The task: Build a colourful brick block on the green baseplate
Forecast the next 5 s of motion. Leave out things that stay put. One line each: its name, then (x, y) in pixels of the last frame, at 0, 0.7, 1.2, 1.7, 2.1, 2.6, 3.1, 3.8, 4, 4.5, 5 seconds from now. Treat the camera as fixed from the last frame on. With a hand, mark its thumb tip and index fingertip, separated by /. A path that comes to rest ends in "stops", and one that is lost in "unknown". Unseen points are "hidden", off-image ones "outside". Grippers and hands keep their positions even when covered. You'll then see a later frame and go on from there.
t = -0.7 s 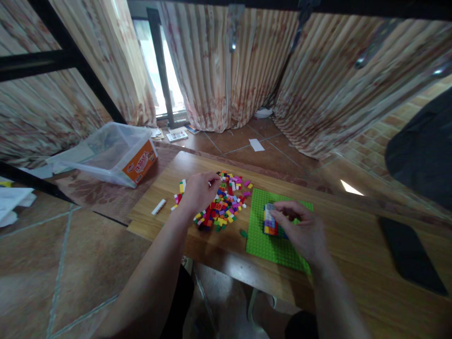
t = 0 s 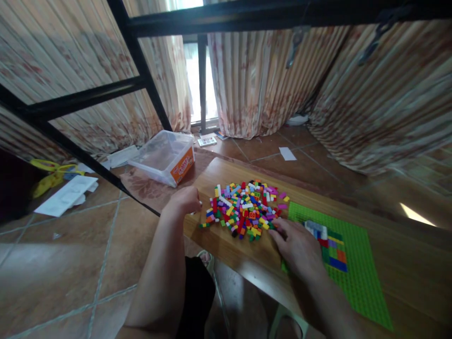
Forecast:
long white brick: (198, 204) (220, 190) (268, 215) (294, 219) (346, 230) (337, 229) (338, 231) (330, 239) stops
left hand: (197, 209)/(199, 209) (221, 195)/(225, 192) (268, 209)/(265, 212) (289, 218)/(281, 221) (291, 216)/(283, 219) (292, 216)/(284, 219) (288, 214)/(280, 219) (289, 214)/(280, 219) (287, 215)/(280, 217) (285, 213)/(278, 218) (283, 213)/(276, 218)
right hand: (272, 230)/(270, 226) (245, 239)/(238, 240) (263, 224)/(266, 214) (296, 224)/(289, 220) (358, 236)/(348, 233) (345, 232)/(334, 229) (345, 239)/(340, 241) (329, 249)/(333, 232) (327, 246)/(327, 229) (327, 245)/(325, 229) (327, 249)/(325, 232)

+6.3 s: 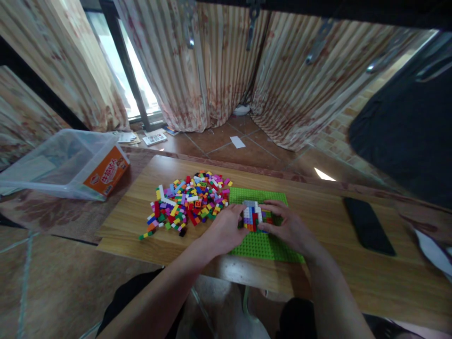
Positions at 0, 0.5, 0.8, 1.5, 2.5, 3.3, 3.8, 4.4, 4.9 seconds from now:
small orange brick: hidden hidden hidden hidden (216, 192) (271, 198) (268, 198) (265, 199) (266, 195)
left hand: (246, 229)/(251, 215) (247, 221)/(257, 204) (236, 208)/(244, 196) (177, 176)/(179, 170) (187, 180)/(190, 178) (199, 184)/(201, 180) (199, 185)/(201, 181) (228, 206)/(233, 204) (210, 186)/(216, 184)
right hand: (258, 225)/(257, 208) (282, 198)/(279, 193) (266, 198)/(262, 197) (197, 226)/(194, 223) (216, 196)/(211, 193) (271, 198)/(268, 197) (270, 195)/(264, 198) (267, 196)/(262, 199) (271, 197)/(264, 196)

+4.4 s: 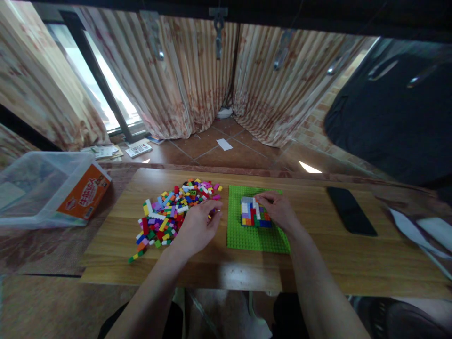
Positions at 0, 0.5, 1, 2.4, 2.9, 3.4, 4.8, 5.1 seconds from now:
left hand: (220, 212)/(224, 210) (199, 195)/(205, 192) (96, 184)/(98, 178) (142, 189)/(144, 188) (156, 198)/(158, 202) (157, 199)/(157, 210) (184, 205)/(179, 215) (189, 205)/(189, 209)
right hand: (257, 197)/(253, 200) (261, 197)/(255, 197) (175, 250)/(163, 250) (198, 240)/(194, 233) (200, 228)/(194, 227) (166, 234)/(159, 225) (191, 201)/(188, 201) (191, 201)/(188, 201)

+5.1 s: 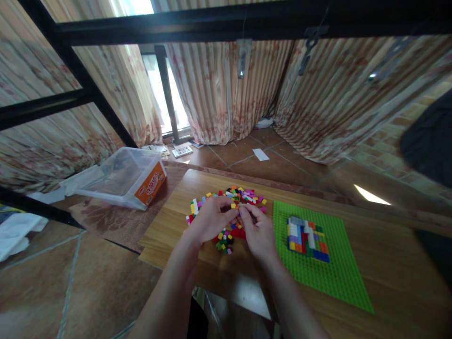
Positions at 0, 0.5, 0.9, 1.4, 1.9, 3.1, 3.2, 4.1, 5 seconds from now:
small lavender brick: (239, 205) (243, 208) (240, 210) (245, 209) (244, 214) (240, 214) (241, 214) (249, 213) (318, 227)
small yellow brick: (233, 205) (237, 206) (233, 209) (241, 207) (240, 213) hidden hidden hidden hidden
left hand: (239, 212)/(237, 217) (241, 212)/(237, 221) (236, 213)/(234, 220) (243, 213)/(245, 216) (238, 216)/(243, 221) (197, 217)/(202, 214) (198, 217)/(201, 216) (223, 205)/(218, 203) (297, 232)/(291, 227)
right hand: (241, 209)/(235, 208) (246, 208)/(240, 209) (242, 211)/(238, 216) (245, 210)/(239, 211) (245, 214)/(244, 217) (243, 216)/(238, 216) (242, 215)/(238, 217) (245, 215)/(239, 214) (311, 229)/(306, 224)

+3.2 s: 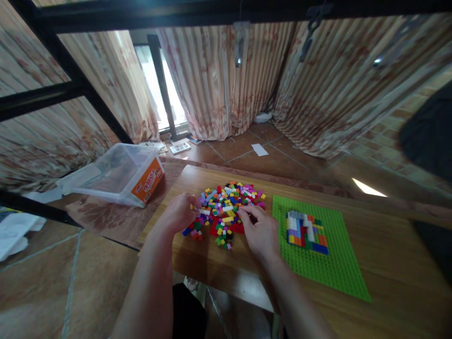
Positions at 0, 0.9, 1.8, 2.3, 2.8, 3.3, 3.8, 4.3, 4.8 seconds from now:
small lavender brick: (240, 209) (243, 207) (304, 217) (320, 223) (301, 220) stops
left hand: (197, 213)/(200, 211) (222, 200)/(217, 198) (297, 225)/(291, 220) (305, 236)/(308, 228) (302, 237)/(305, 225) (308, 240)/(311, 228) (307, 241)/(313, 223) (307, 243)/(302, 221) (275, 209)/(273, 197)
right hand: (242, 210)/(237, 211) (244, 210)/(239, 209) (311, 222)/(305, 217) (327, 228)/(320, 221) (309, 222)/(301, 220) (320, 215)/(325, 209) (307, 215)/(313, 207) (333, 212)/(326, 206) (338, 212)/(325, 210)

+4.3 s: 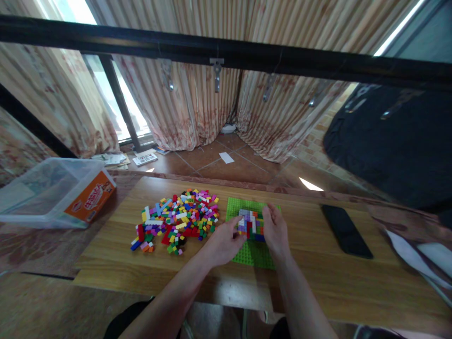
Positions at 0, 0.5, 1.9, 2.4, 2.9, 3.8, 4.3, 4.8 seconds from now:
long red brick: hidden hidden (189, 236) (194, 235) (200, 223) (214, 212) (243, 209) (263, 212)
left hand: (247, 237)/(246, 218) (218, 211)/(220, 201) (160, 197)/(163, 192) (164, 201)/(166, 193) (179, 205)/(183, 200) (216, 225)/(216, 228) (206, 218)/(207, 223) (202, 221)/(205, 221)
right hand: (265, 208)/(265, 203) (268, 207)/(265, 207) (192, 237)/(191, 234) (192, 237)/(193, 234) (198, 225)/(197, 224) (214, 214)/(214, 214) (248, 205)/(252, 200) (269, 210)/(272, 212)

